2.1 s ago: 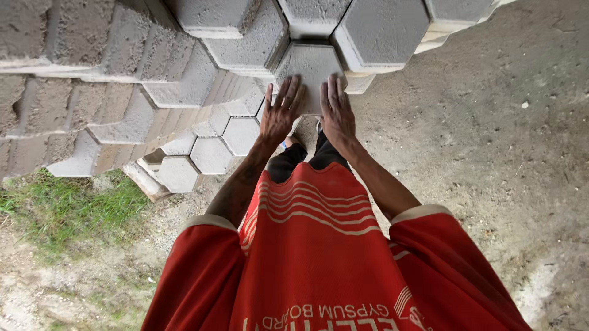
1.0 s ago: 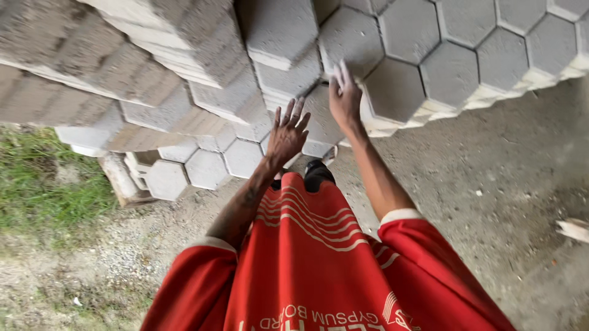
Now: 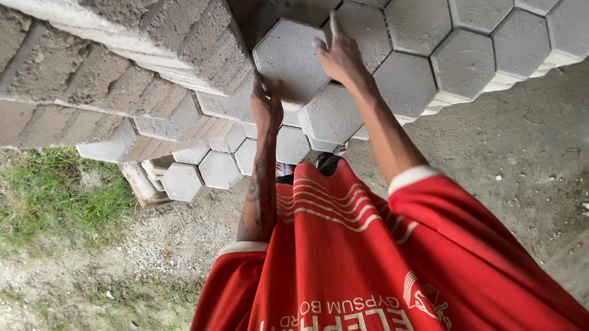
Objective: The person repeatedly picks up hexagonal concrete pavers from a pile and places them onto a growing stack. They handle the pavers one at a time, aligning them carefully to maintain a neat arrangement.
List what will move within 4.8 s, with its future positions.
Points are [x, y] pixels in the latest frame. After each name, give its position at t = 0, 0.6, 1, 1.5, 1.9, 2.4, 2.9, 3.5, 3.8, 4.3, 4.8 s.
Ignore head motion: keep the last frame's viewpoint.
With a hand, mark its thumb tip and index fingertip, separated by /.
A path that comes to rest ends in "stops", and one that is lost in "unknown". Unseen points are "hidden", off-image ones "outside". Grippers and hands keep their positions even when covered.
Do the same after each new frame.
gray hexagonal concrete paver: [292, 61] [321, 101] [350, 130] [353, 131] [346, 115] [350, 113] [340, 122] stops
left hand: [274, 84]/[256, 67] [297, 92]/[283, 80] [330, 129]/[318, 111] [335, 160]/[330, 125] [330, 144]/[336, 121] [330, 142]/[338, 118] [312, 173]/[298, 151] [257, 189]/[247, 171] [166, 180]/[159, 155] [20, 117]/outside [52, 116]/outside
right hand: [314, 38]/[335, 9] [341, 101]/[360, 91] [368, 129]/[382, 122] [345, 163]/[368, 132] [344, 146]/[352, 124] [348, 144]/[354, 120] [350, 159]/[359, 133] [306, 177]/[307, 164] [239, 167]/[241, 149] [158, 67]/[187, 27] outside

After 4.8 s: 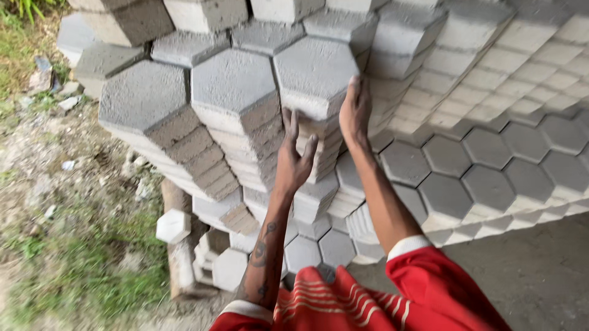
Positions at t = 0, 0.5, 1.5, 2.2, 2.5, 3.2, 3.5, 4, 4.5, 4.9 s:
gray hexagonal concrete paver: [316, 68] [320, 69] [333, 98] [343, 117] [341, 171] [319, 289] [326, 251] [327, 243] [330, 236] [331, 235]
left hand: [315, 138]/[293, 108] [312, 129]/[295, 106] [318, 115]/[293, 106] [320, 146]/[300, 120] [312, 195]/[299, 169] [317, 267]/[308, 264] [324, 235]/[315, 233] [320, 258]/[325, 236] [324, 243]/[329, 226] [323, 246]/[329, 228]
right hand: [357, 79]/[360, 72] [365, 75]/[382, 58] [372, 104]/[378, 88] [384, 123]/[394, 106] [379, 185]/[384, 174] [337, 284]/[342, 289] [342, 246]/[347, 248] [322, 258]/[337, 240] [342, 241]/[341, 230] [343, 242]/[341, 228]

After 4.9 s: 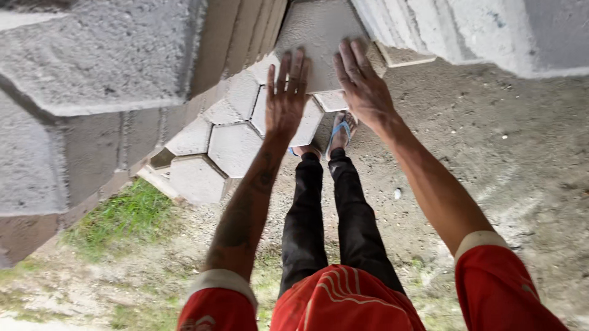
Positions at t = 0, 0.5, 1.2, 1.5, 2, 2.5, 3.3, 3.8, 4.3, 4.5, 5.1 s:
gray hexagonal concrete paver: hidden hidden hidden hidden hidden hidden hidden hidden [329, 134] [325, 84] [319, 72]
left hand: [312, 96]/[306, 60] [305, 115]/[295, 88] [215, 279]/[205, 242] outside/[104, 330] unknown
right hand: [350, 75]/[334, 53] [342, 119]/[356, 87] unknown

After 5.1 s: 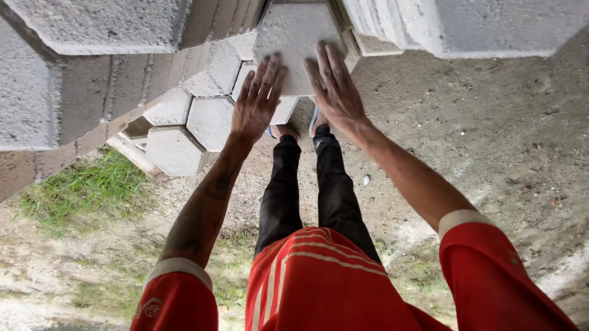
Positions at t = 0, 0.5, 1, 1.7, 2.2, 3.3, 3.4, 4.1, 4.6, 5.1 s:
gray hexagonal concrete paver: [298, 48] [302, 36] [307, 17] stops
gray hexagonal concrete paver: hidden hidden hidden hidden hidden hidden hidden hidden [305, 150] [310, 91]
left hand: [277, 93]/[283, 69] [273, 64]/[286, 46] [282, 103]/[280, 64] [220, 196]/[216, 164] outside unknown
right hand: [312, 81]/[309, 62] [332, 57]/[309, 37] [304, 96]/[316, 60] unknown

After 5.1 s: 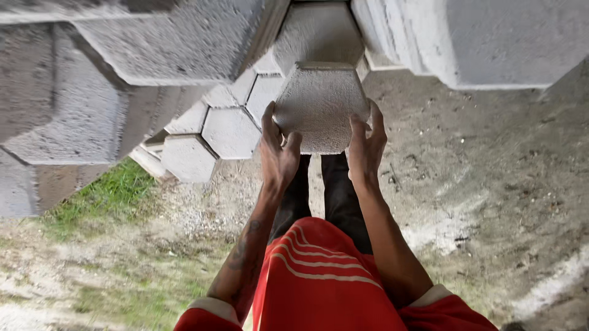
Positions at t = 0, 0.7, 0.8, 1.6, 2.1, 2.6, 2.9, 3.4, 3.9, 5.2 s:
gray hexagonal concrete paver: [321, 109] [316, 86] [317, 85] [317, 57] [320, 39] stops
left hand: [296, 139]/[269, 102] [301, 123]/[295, 95] [302, 122]/[295, 92] [310, 101]/[295, 68] [290, 117]/[278, 81] [239, 232]/[236, 208] [145, 286]/[154, 250] unknown
right hand: [357, 114]/[370, 98] [321, 123]/[322, 94] [322, 124]/[322, 93] [322, 112]/[329, 66] [344, 113]/[350, 68] [312, 116]/[328, 95] unknown

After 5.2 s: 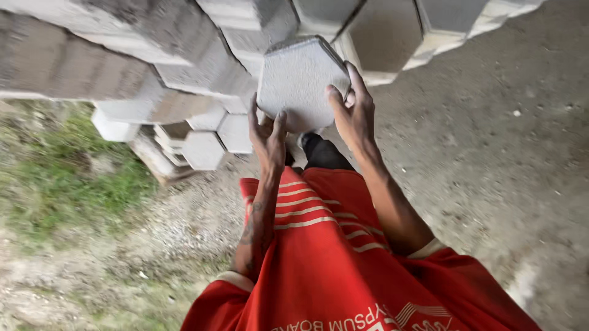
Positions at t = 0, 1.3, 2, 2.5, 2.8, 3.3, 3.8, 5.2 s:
gray hexagonal concrete paver: [302, 85] [309, 91] [309, 75] stops
gray hexagonal concrete paver: hidden hidden hidden outside outside outside outside [319, 95]
left hand: [281, 113]/[256, 96] [304, 117]/[307, 101] [294, 95]/[304, 83] [299, 107]/[300, 95] [283, 133]/[280, 123] [210, 94]/[213, 79] [234, 43]/[202, 33] [310, 106]/[292, 85]
right hand: [332, 89]/[346, 62] [317, 114]/[316, 94] [311, 95]/[315, 76] [320, 91]/[317, 79] [305, 7]/outside outside/[272, 14] outside [343, 101]/[355, 91]

